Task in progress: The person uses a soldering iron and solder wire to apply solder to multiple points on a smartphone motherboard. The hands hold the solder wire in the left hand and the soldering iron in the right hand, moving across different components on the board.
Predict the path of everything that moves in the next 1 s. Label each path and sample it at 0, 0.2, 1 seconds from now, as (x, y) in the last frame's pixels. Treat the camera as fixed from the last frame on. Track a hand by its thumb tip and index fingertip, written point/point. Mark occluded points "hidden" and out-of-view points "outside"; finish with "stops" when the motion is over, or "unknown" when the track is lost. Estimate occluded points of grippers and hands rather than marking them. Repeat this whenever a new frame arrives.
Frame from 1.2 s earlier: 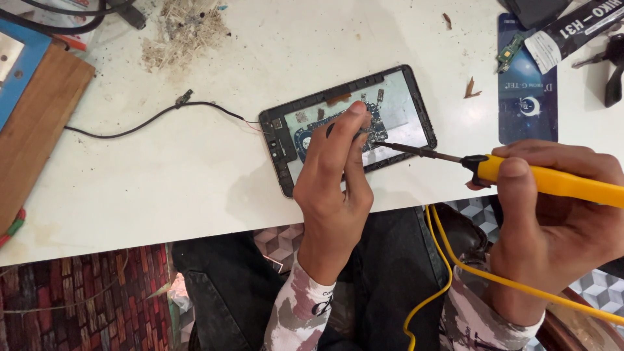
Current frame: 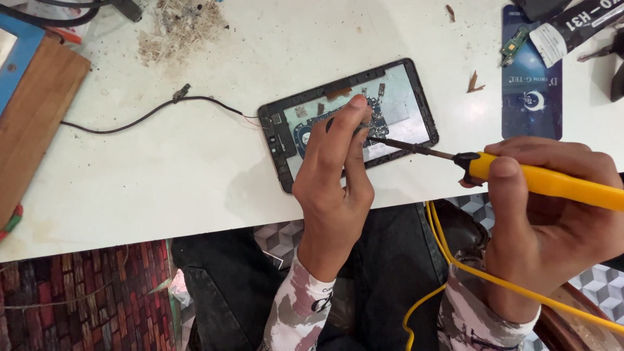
yellow soldering iron: (528, 177) (520, 183) (512, 185)
right hand: (504, 156)/(522, 162) (496, 160)/(515, 165) (489, 165)/(505, 171)

